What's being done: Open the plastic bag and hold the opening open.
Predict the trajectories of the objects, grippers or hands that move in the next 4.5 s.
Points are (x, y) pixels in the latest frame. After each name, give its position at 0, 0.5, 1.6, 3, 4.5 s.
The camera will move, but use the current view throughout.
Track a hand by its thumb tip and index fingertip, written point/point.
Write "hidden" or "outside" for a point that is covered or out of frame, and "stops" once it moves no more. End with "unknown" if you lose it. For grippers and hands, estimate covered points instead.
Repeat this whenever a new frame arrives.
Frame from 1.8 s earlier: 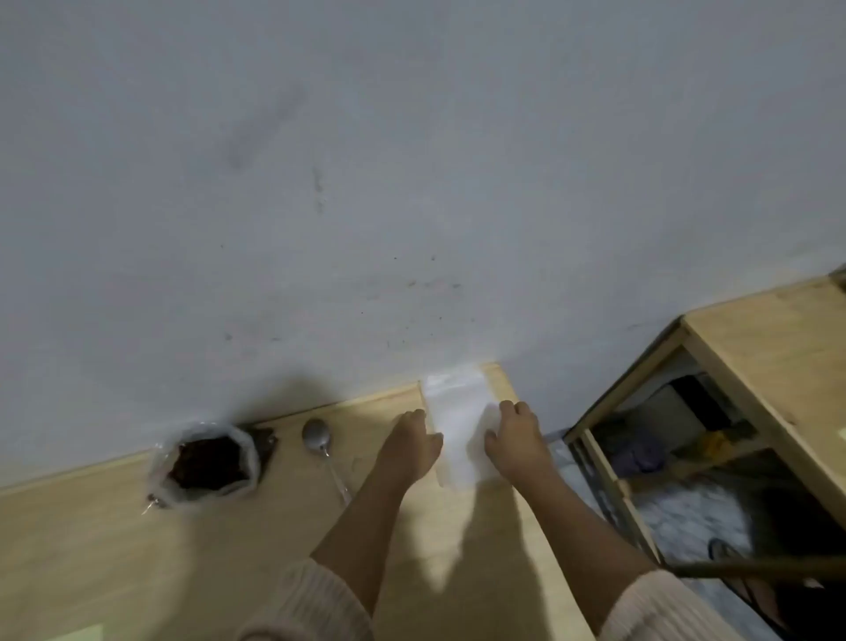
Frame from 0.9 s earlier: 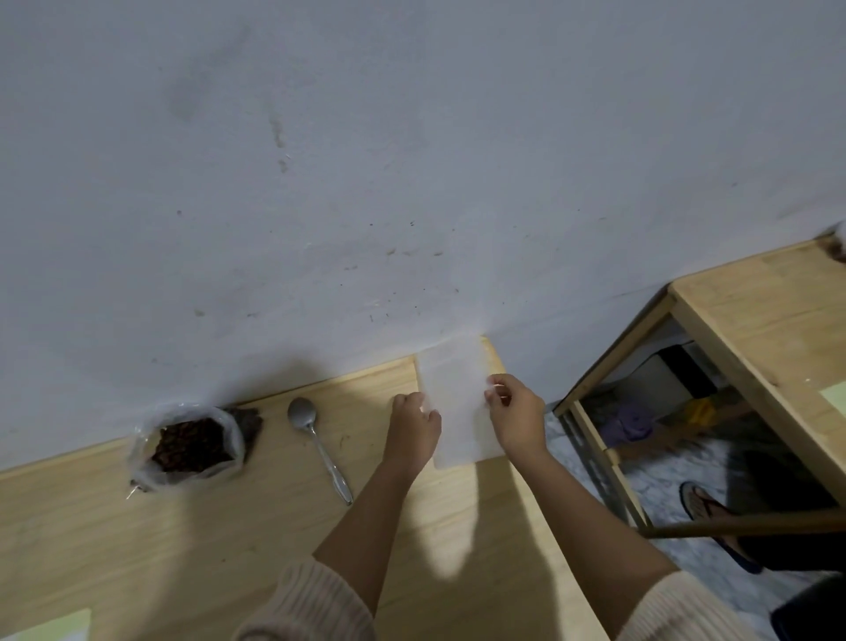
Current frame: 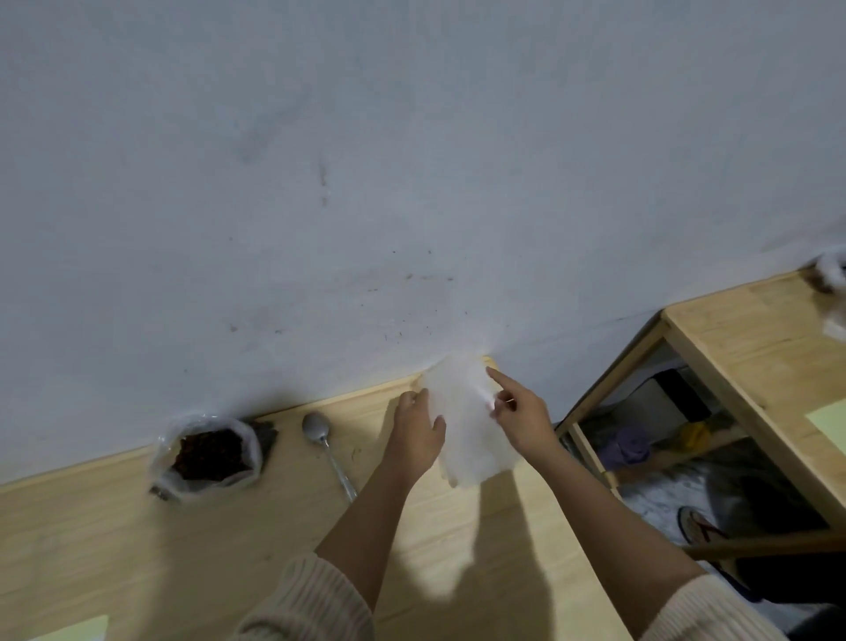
clear zip plastic bag: (467, 418) (343, 458) (237, 481) (217, 485) (245, 474)
left hand: (438, 413)/(424, 389) (271, 431)/(282, 429) (196, 495)/(204, 462) (168, 477)/(169, 492) (215, 549)/(194, 440)
right hand: (499, 405)/(485, 371) (363, 421)/(348, 395) (188, 448)/(203, 442) (151, 462)/(189, 471) (245, 464)/(214, 480)

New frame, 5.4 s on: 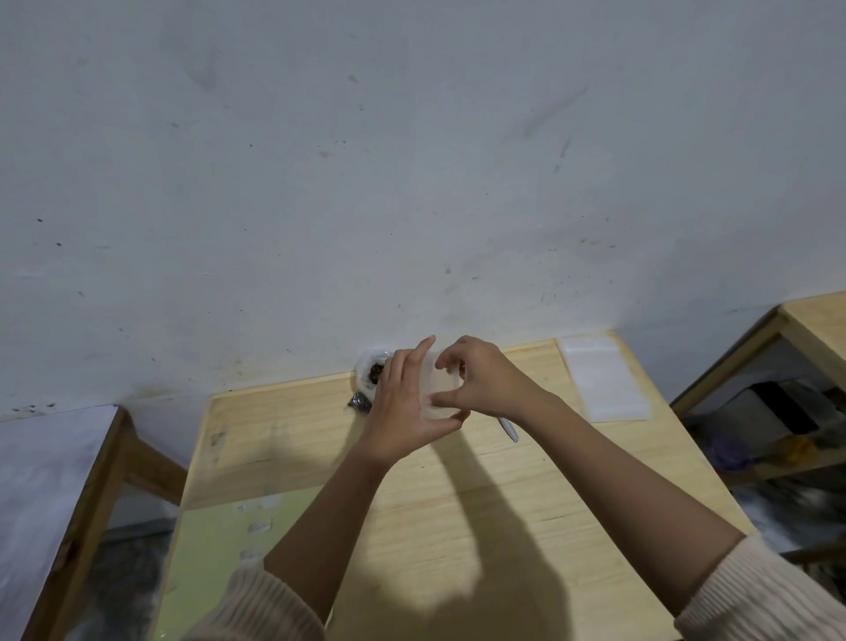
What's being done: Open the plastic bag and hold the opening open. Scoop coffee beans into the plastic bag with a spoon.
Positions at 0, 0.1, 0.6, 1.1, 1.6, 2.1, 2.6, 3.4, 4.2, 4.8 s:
clear zip plastic bag: (439, 386) (440, 385) (398, 403) (389, 419) (377, 404) (350, 409) (350, 416) (384, 412) (371, 414) (377, 406)
metal spoon: (508, 427) (508, 427) (508, 427) (488, 383) (487, 356) (418, 348) (414, 371) (447, 353) (425, 371) (413, 350)
left hand: (467, 413)/(433, 334) (467, 412)/(436, 336) (428, 415)/(390, 345) (419, 425)/(366, 358) (407, 411)/(357, 347) (382, 420)/(337, 353) (377, 433)/(346, 366) (409, 427)/(381, 361) (395, 427)/(371, 367) (397, 420)/(373, 360)
right hand: (428, 399)/(436, 368) (428, 400)/(440, 368) (449, 367)/(446, 370) (491, 403)/(495, 403) (499, 374)/(491, 372) (449, 343)/(444, 348) (448, 368)/(435, 371) (492, 341)/(480, 347) (456, 366)/(443, 368) (439, 333)/(429, 343)

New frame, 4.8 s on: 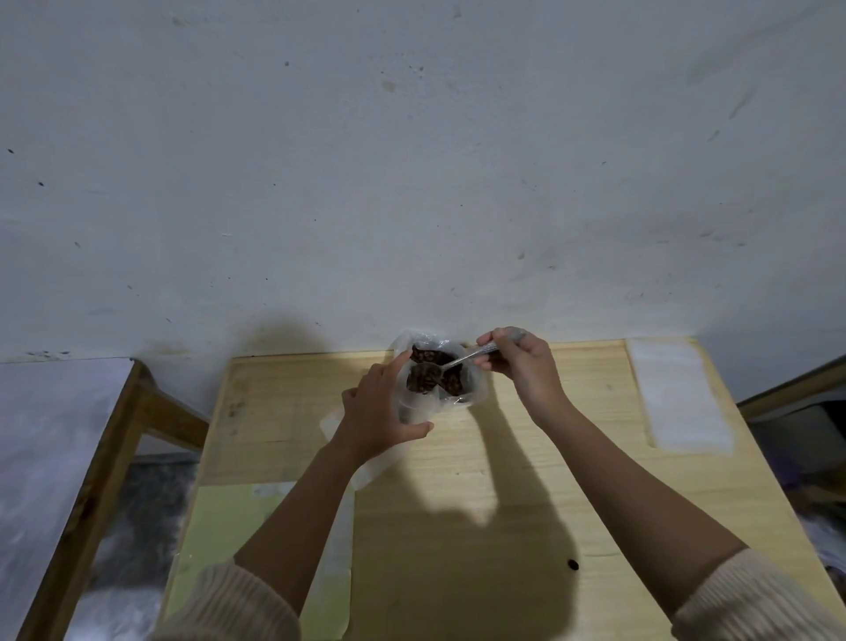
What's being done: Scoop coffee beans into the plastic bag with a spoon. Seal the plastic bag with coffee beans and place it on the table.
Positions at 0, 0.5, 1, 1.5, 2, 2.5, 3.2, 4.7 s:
clear zip plastic bag: (411, 407) (403, 410) (405, 416) (430, 422) (411, 423) (402, 420) (435, 413) (445, 434)
metal spoon: (465, 358) (475, 366) (485, 377) (499, 395) (481, 381) (463, 390) (476, 421) (476, 421)
left hand: (433, 427)/(410, 351) (427, 431)/(403, 356) (427, 437)/(405, 360) (452, 450)/(426, 368) (430, 449)/(407, 374) (428, 443)/(386, 364) (417, 375)/(391, 322) (404, 365)/(408, 363)
right hand: (494, 332)/(481, 343) (502, 356)/(487, 360) (523, 364)/(507, 369) (535, 371)/(522, 379) (510, 382)/(502, 380) (499, 386)/(492, 383) (461, 354)/(453, 360) (479, 383)/(488, 393)

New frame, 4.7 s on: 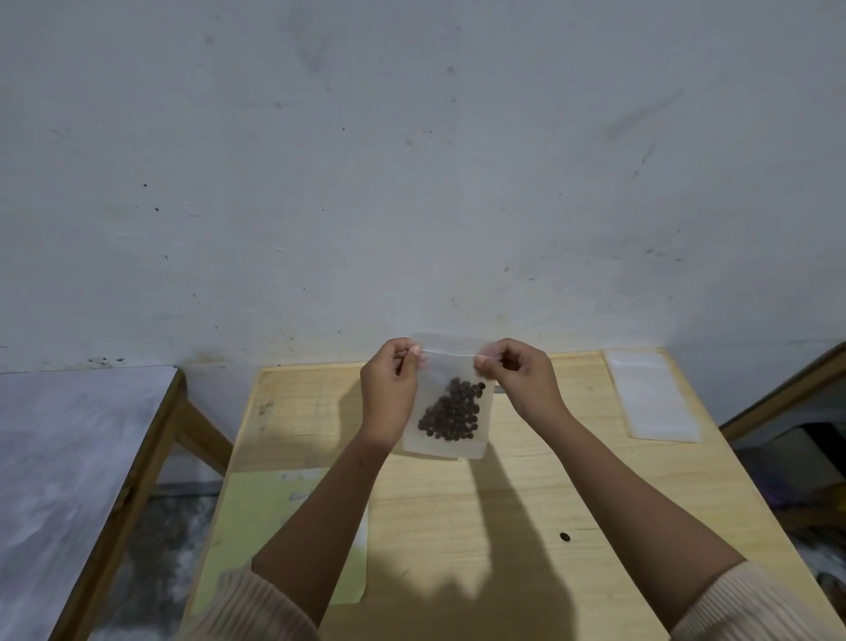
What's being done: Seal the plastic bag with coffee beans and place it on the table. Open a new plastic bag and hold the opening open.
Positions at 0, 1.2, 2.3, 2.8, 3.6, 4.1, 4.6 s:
clear zip plastic bag: (449, 400) (442, 406) (433, 425) (442, 524) (446, 545) (440, 530) (440, 530)
left hand: (416, 346)/(419, 344) (430, 366)/(433, 358) (416, 387)/(411, 380) (408, 477)/(404, 468) (414, 492)/(403, 468) (602, 402)/(596, 388) (638, 389)/(617, 370)
right hand: (476, 361)/(483, 365) (445, 375)/(451, 378) (460, 391)/(462, 382) (461, 474)/(465, 467) (463, 489)/(457, 464) (642, 413)/(632, 400) (676, 398)/(676, 381)

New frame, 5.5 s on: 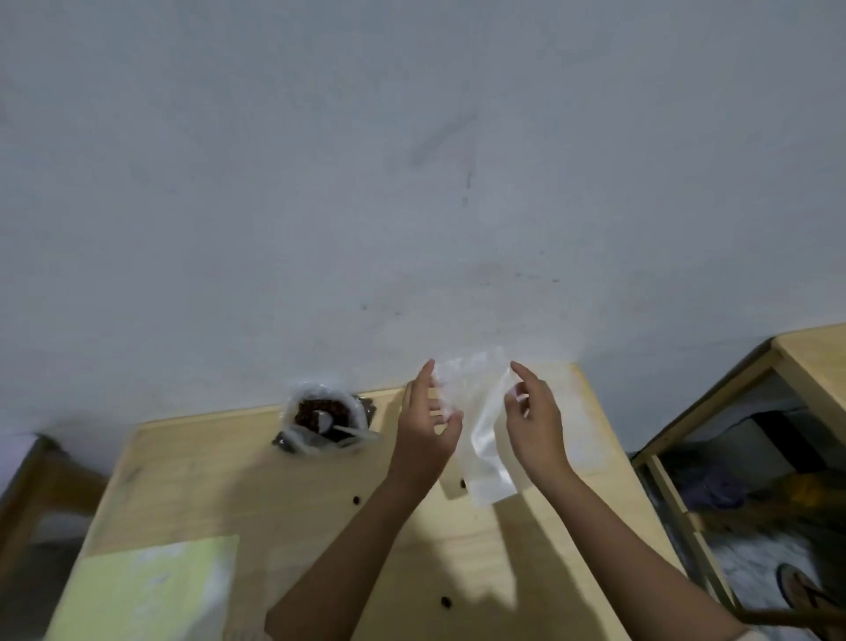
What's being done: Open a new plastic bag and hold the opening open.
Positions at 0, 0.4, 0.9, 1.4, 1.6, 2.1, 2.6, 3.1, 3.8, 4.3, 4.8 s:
clear zip plastic bag: (478, 426) (347, 481) (287, 454) (276, 473) (280, 472) (293, 470) (302, 454) (309, 449) (313, 444) (314, 459) (314, 471)
left hand: (452, 412)/(433, 362) (306, 439)/(306, 426) (282, 461)/(284, 426) (258, 448)/(272, 450) (263, 449)/(272, 455) (273, 459)/(279, 454) (278, 476)/(284, 472) (293, 466)/(299, 468) (296, 465)/(298, 467) (294, 467)/(299, 467) (291, 478)/(296, 481)
right hand: (512, 391)/(510, 360) (372, 430)/(363, 402) (289, 427)/(293, 428) (268, 466)/(276, 452) (275, 469)/(281, 454) (296, 463)/(284, 465) (327, 456)/(320, 465) (315, 467)/(310, 478) (334, 459)/(328, 467) (318, 474)/(309, 488) (332, 473)/(321, 500)

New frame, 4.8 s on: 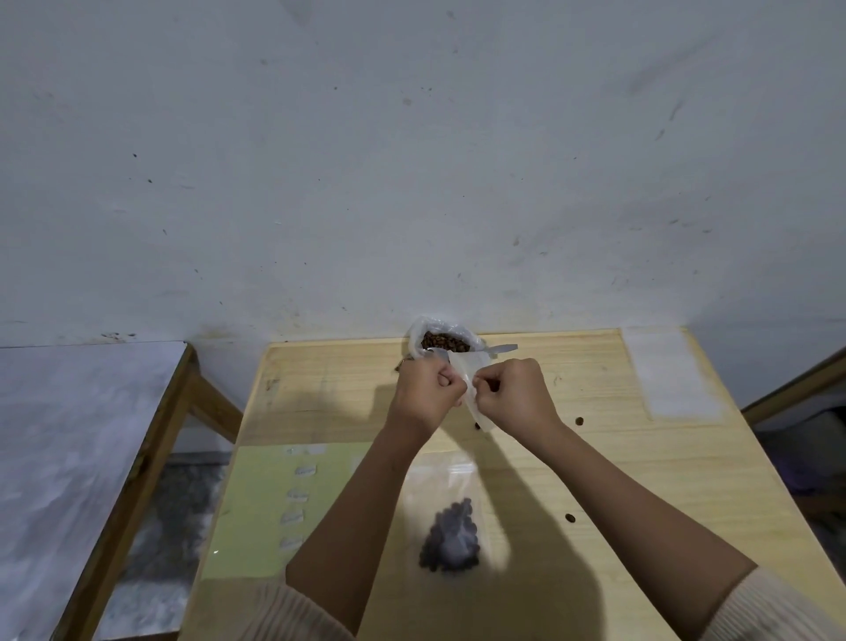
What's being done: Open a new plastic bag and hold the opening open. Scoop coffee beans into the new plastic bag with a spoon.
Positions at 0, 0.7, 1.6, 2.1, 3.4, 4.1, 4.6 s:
clear zip plastic bag: (472, 383) (463, 369) (462, 367) (456, 382) (420, 388) (418, 394) (422, 396)
metal spoon: (481, 350) hidden hidden hidden (458, 339) (459, 353) (495, 339)
left hand: (452, 386)/(455, 390) (461, 368)/(460, 370) (487, 412)/(442, 310) (482, 407)/(461, 337) (449, 395)/(424, 348) (446, 403)/(426, 354) (449, 403)/(428, 354)
right hand: (489, 385)/(488, 405) (492, 370)/(471, 375) (491, 359)/(476, 370) (449, 398)/(459, 372) (469, 337)/(472, 339) (481, 344)/(466, 352) (529, 326)/(514, 335)

